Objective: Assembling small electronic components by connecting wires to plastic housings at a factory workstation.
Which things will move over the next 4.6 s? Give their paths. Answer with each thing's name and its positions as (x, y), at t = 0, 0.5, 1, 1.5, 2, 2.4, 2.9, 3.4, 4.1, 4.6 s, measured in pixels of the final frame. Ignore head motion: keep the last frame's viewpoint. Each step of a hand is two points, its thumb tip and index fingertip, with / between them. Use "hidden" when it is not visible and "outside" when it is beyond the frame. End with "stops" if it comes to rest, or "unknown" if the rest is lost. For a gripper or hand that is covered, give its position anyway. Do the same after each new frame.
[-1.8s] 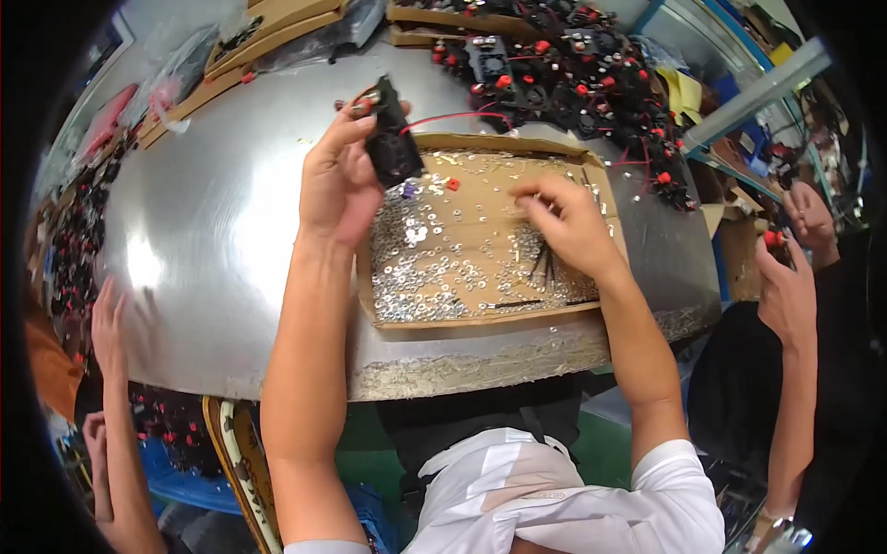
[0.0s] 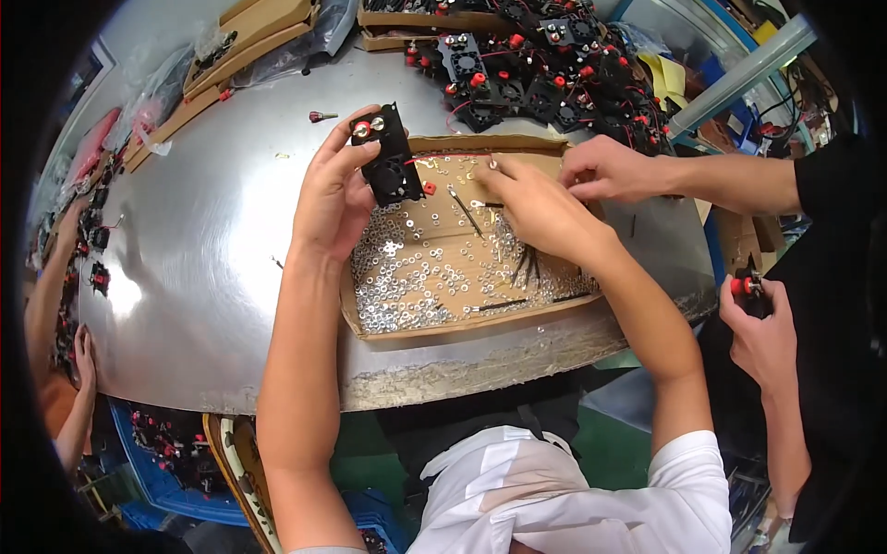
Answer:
black plastic fan housing with red terminal: (387, 155) (392, 156) (390, 158) (394, 161) (420, 188) (421, 191) (421, 186) (397, 176) (418, 194) (424, 204)
small brass ring lug: hidden hidden hidden hidden (473, 163) (432, 161) (427, 156) (397, 136) hidden hidden
left hand: (376, 147)/(382, 113) (382, 143)/(385, 111) (392, 147)/(381, 113) (397, 153)/(388, 119) (421, 172)/(426, 143) (424, 172)/(429, 145) (421, 166)/(429, 144) (390, 147)/(401, 129) (421, 168)/(434, 148) (429, 177)/(440, 154)
right hand: (508, 201)/(482, 173) (498, 232)/(487, 222) (468, 222)/(471, 215) (475, 226)/(479, 215) (485, 176)/(477, 162) (448, 163)/(440, 156) (438, 150)/(436, 131) (446, 245)/(445, 234) (447, 171)/(434, 157) (440, 173)/(432, 163)

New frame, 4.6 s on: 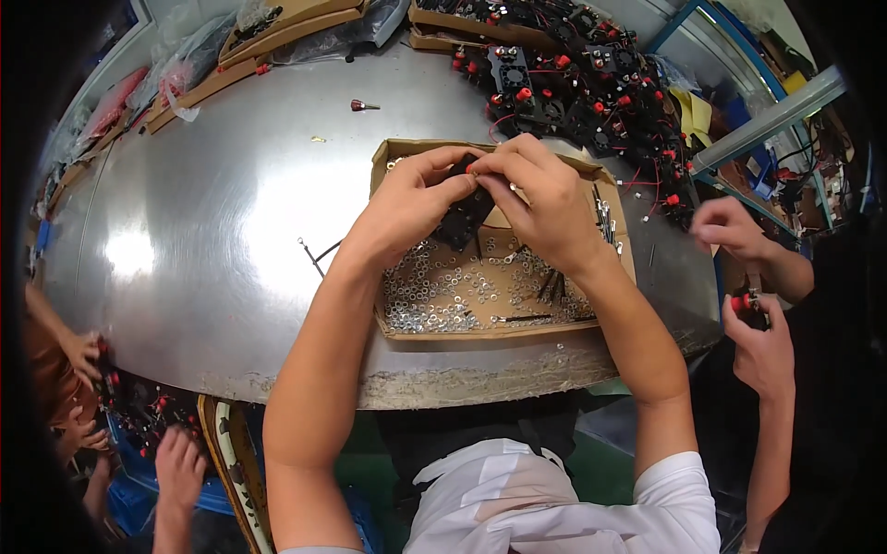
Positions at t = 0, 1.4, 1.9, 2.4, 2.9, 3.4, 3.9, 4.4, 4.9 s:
black plastic fan housing with red terminal: (464, 208) (468, 211) (466, 211) (466, 212) (470, 216) (471, 206) (462, 209) (446, 210) (455, 216)
left hand: (474, 182)/(486, 160) (479, 197)/(486, 162) (476, 204)/(486, 167) (479, 202)/(488, 167) (481, 197)/(483, 167) (482, 160)/(488, 163) (472, 165)/(475, 165) (454, 171)/(458, 171) (463, 169)/(471, 172)
right hand: (487, 179)/(482, 168) (490, 179)/(489, 166) (488, 185)/(486, 171) (491, 182)/(488, 170) (490, 181)/(491, 167) (520, 338)/(498, 317) (495, 429)/(431, 404) (622, 416)/(584, 383) (647, 456)/(630, 420)

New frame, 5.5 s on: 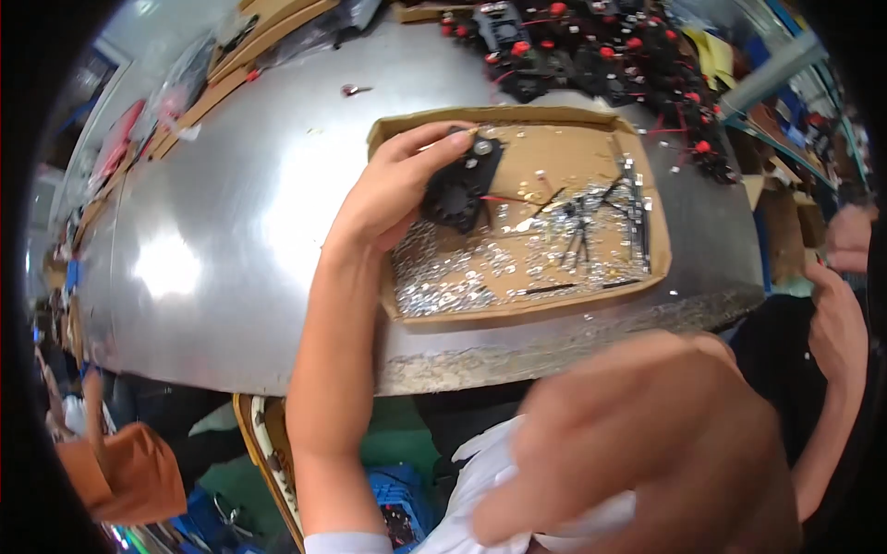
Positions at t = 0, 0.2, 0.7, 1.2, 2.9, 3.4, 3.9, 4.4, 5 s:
left hand: (469, 135)/(477, 135) (454, 142)/(463, 139) (452, 144)/(460, 143) (463, 142)/(469, 140) (455, 141)/(462, 140) (450, 142)/(456, 140) (467, 138)/(472, 135) (460, 138)/(468, 138) (455, 145)/(463, 143)
right hand: (301, 527)/(205, 457) (253, 505)/(170, 425) (694, 443)/(696, 367) (678, 454)/(691, 330) (456, 547)/(213, 417) (614, 459)/(543, 461) outside/(543, 534) (522, 514)/outside (549, 503)/outside

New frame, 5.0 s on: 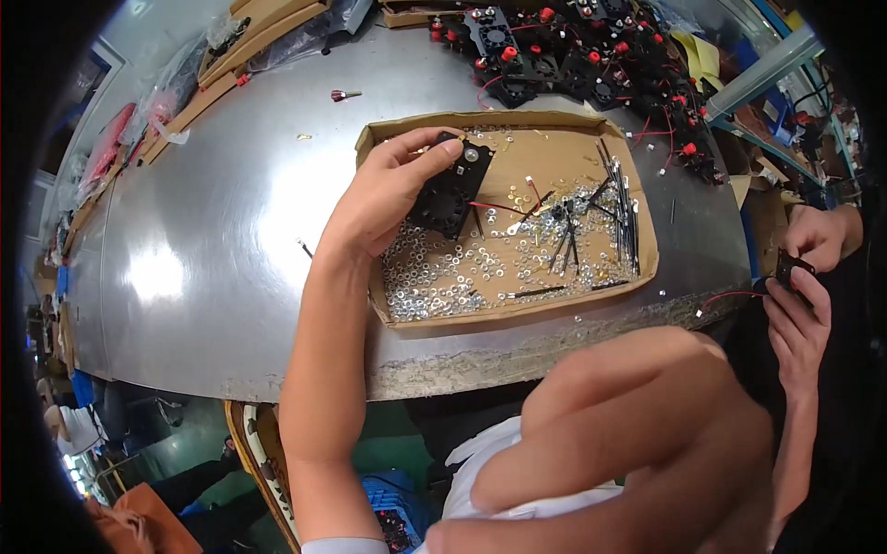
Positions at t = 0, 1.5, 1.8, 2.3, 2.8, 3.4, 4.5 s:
black plastic fan housing with red terminal: (450, 187) (430, 197) (452, 192) (460, 185) (453, 187) (452, 186) (468, 186)
left hand: (457, 145)/(464, 143) (434, 157)/(442, 154) (464, 144)/(470, 142) (468, 143)/(474, 142) (451, 147)/(459, 146) (461, 141)/(466, 139) (480, 146)/(479, 139)
right hand: (559, 505)/outside (498, 346)/(484, 327) (510, 228)/(476, 201) (483, 536)/outside (623, 519)/(610, 490) (550, 269)/(517, 243) (504, 525)/(467, 487)

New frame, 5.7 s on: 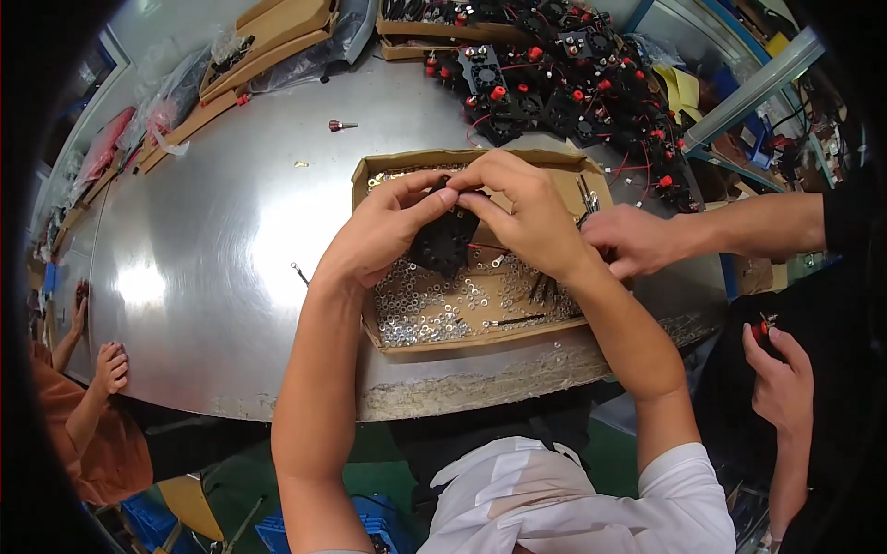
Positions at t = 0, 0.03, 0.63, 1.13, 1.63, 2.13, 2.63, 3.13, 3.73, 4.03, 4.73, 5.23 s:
left hand: (455, 192)/(461, 180) (454, 194)/(460, 180) (457, 206)/(459, 176) stops

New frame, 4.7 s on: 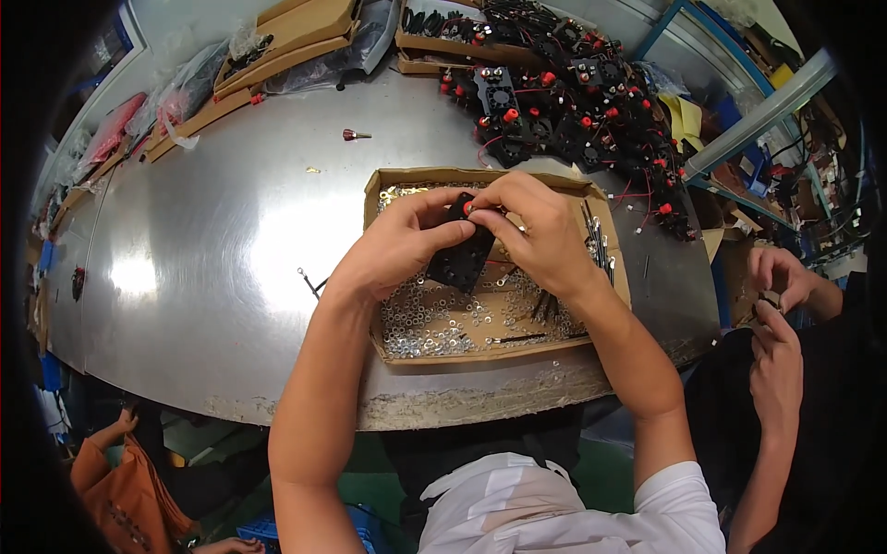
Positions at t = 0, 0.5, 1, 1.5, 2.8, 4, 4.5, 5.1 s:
black plastic fan housing with red terminal: (462, 247) (463, 246) (462, 246) (462, 248) (463, 237) (427, 198) (436, 210) (446, 219)
short black wire with ring terminal: hidden hidden hidden hidden (522, 265) (525, 262) (517, 236) (496, 223)
small silver nut: hidden hidden (470, 206) (468, 210) (466, 203) (410, 167) (424, 179) (438, 186)
left hand: (472, 228)/(477, 203) (472, 227)/(476, 201) (476, 224)/(477, 196) (467, 230)/(468, 203) (466, 224)/(476, 191) (417, 178)/(424, 160) (435, 191)/(435, 170) (449, 202)/(445, 175)
right hand: (482, 215)/(482, 204) (483, 213)/(482, 201) (481, 212)/(479, 192) (481, 216)/(479, 201) (496, 213)/(486, 187) (526, 269)/(529, 261) (523, 246)/(508, 228) (498, 237)/(494, 226)

